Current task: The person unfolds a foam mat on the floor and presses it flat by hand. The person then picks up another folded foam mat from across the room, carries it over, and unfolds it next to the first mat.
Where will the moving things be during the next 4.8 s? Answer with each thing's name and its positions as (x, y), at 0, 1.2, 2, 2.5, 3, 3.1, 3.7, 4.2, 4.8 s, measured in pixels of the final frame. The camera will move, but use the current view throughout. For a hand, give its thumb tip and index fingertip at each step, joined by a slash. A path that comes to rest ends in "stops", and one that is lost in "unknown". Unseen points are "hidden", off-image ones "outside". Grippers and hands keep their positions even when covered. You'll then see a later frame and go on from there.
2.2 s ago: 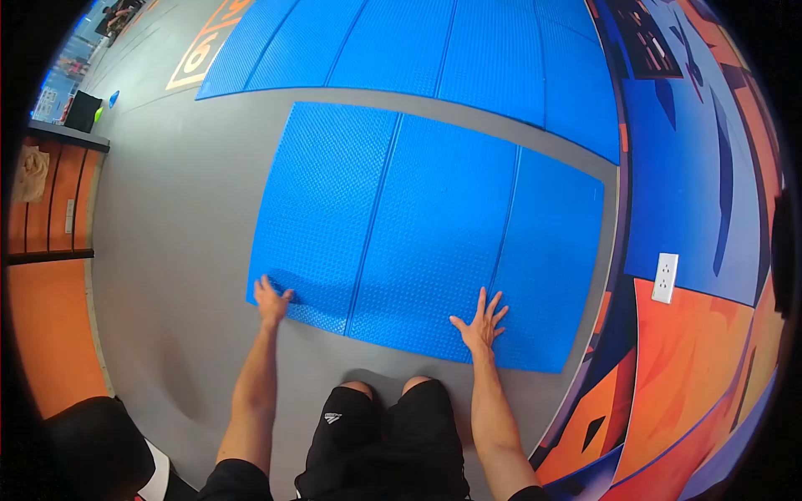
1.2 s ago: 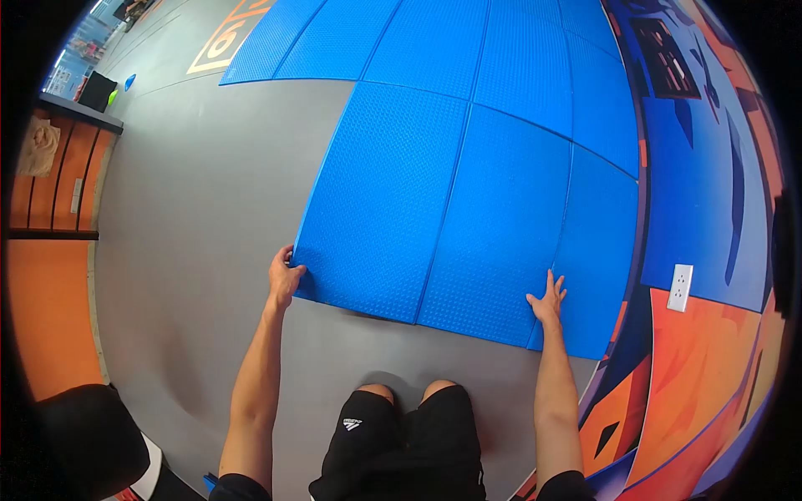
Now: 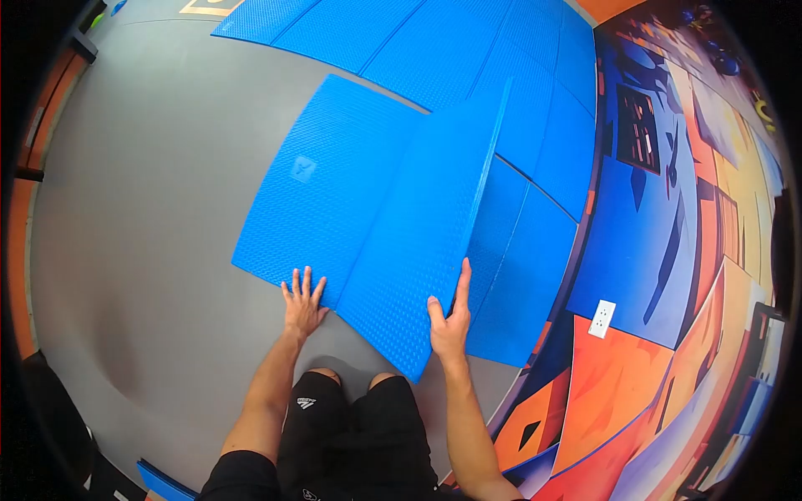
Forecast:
blue folding foam mat: (432, 225) (336, 191) (359, 201) (356, 186) stops
left hand: (328, 309)/(323, 278) (235, 252)/(213, 250) (240, 262)/(229, 248) (232, 326)/(224, 303) (278, 337)/(264, 303) (298, 338)/(282, 299) (455, 454)/(381, 367) unknown
right hand: (433, 299)/(468, 260) (301, 266)/(324, 233) (404, 355)/(422, 334) (434, 350)/(465, 319) (579, 379)/(613, 341) (580, 370)/(607, 343) (628, 386)/(636, 352) unknown

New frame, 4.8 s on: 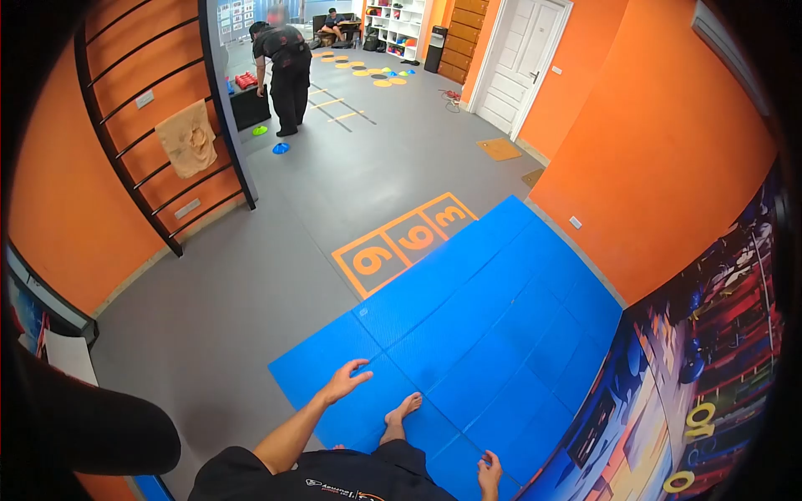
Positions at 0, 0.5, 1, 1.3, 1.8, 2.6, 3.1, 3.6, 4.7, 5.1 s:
left hand: (371, 375)/(368, 363) (415, 269)/(406, 264) (429, 188)/(421, 190) (449, 146)/(443, 147) (443, 111)/(436, 112) (391, 75)/(386, 77) (370, 61)/(366, 63) (342, 58)/(339, 61) (337, 41)/(335, 43) (336, 34)/(335, 35)
right hand: (481, 462)/(487, 452) (523, 306)/(525, 295) (507, 203)/(507, 196) (505, 183)/(506, 180) (491, 123)/(489, 121) (428, 84)/(427, 84) (408, 59)/(408, 59) (380, 54)/(380, 53) (358, 35)/(358, 35) (355, 33)/(355, 34)

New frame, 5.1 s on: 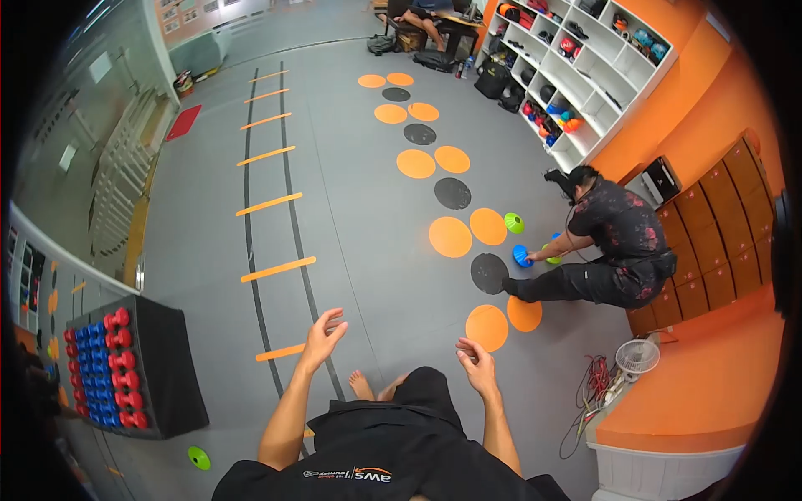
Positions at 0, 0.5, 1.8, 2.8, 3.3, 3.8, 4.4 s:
left hand: (346, 326)/(341, 312) (406, 190)/(401, 185) (477, 55)/(474, 57) outside outside outside outside
right hand: (461, 353)/(462, 340) (501, 208)/(501, 203) (514, 88)/(514, 88) (524, 63)/(523, 64) (521, 49)/(519, 51) (503, 39)/(501, 40) (496, 39)/(494, 41)

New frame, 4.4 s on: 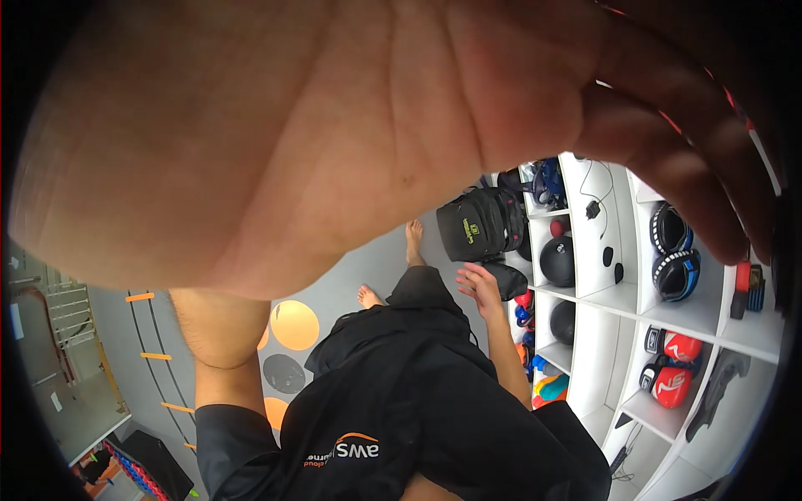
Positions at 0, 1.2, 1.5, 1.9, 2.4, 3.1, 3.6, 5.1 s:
left hand: (159, 75)/outside outside unknown
right hand: (469, 271)/(465, 265) (452, 174)/(448, 173) (444, 220)/(441, 217) (391, 273)/(389, 271) (281, 346)/(279, 342) (240, 458)/(240, 456) (268, 458)/(266, 453) outside

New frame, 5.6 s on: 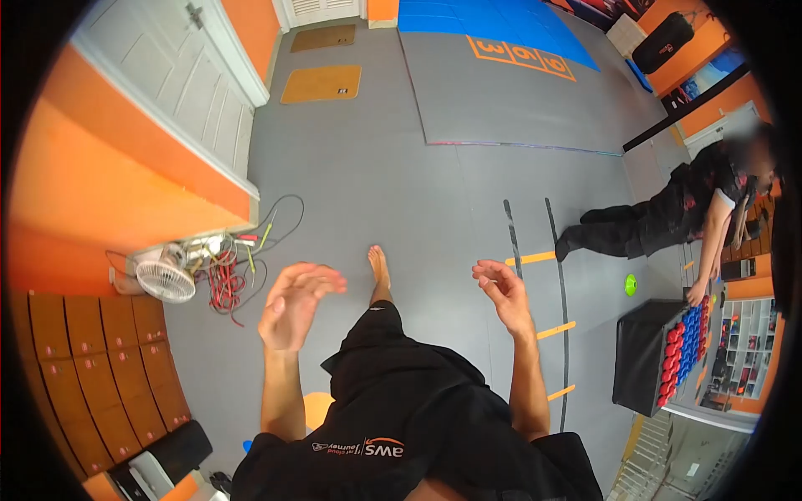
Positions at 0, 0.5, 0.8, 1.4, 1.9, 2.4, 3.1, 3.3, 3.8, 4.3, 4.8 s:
left hand: (276, 305)/(313, 265) (429, 14)/(444, 29) (470, 6)/(474, 14) outside outside outside outside outside outside outside outside
right hand: (482, 279)/(480, 264) (510, 119)/(508, 116) (548, 68)/(547, 67) (546, 4)/(551, 2) (571, 6)/(580, 11) (592, 2)/(597, 3) (600, 2)/(604, 4) (602, 6)/(606, 8) (608, 2)/(611, 3) outside (618, 6)/(621, 9)

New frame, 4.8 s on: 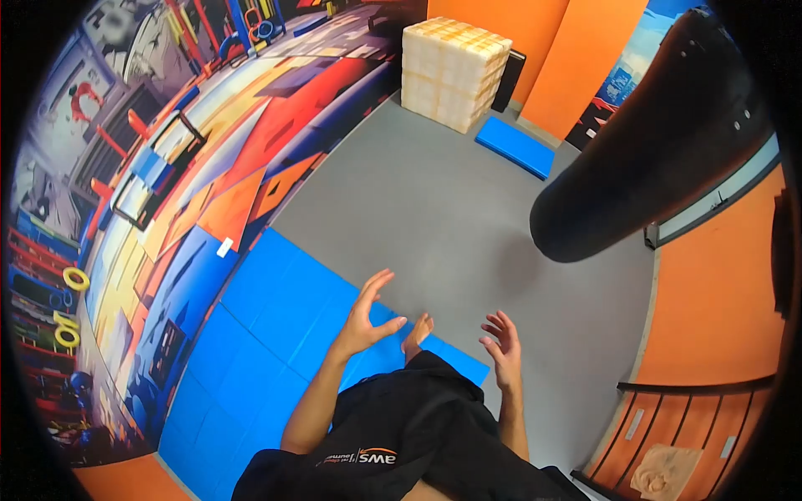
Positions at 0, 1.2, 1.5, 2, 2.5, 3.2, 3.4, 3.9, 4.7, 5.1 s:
blue folding foam mat: (515, 147) (515, 147) (515, 147) (515, 147) (515, 147) (515, 147) (517, 146) (512, 154) (548, 106) (560, 91)
left hand: (403, 321)/(392, 275) (496, 73)/(492, 62) (520, 68)/(515, 58) unknown
right hand: (483, 340)/(499, 312) (535, 99)/(543, 97) (553, 89)/(557, 90) (560, 79)/(561, 79) (558, 75)/(562, 76) (529, 140)/(537, 139) (536, 164)/(545, 162) (536, 174)/(546, 180) (572, 127)/(575, 134) (574, 99)/(586, 107)

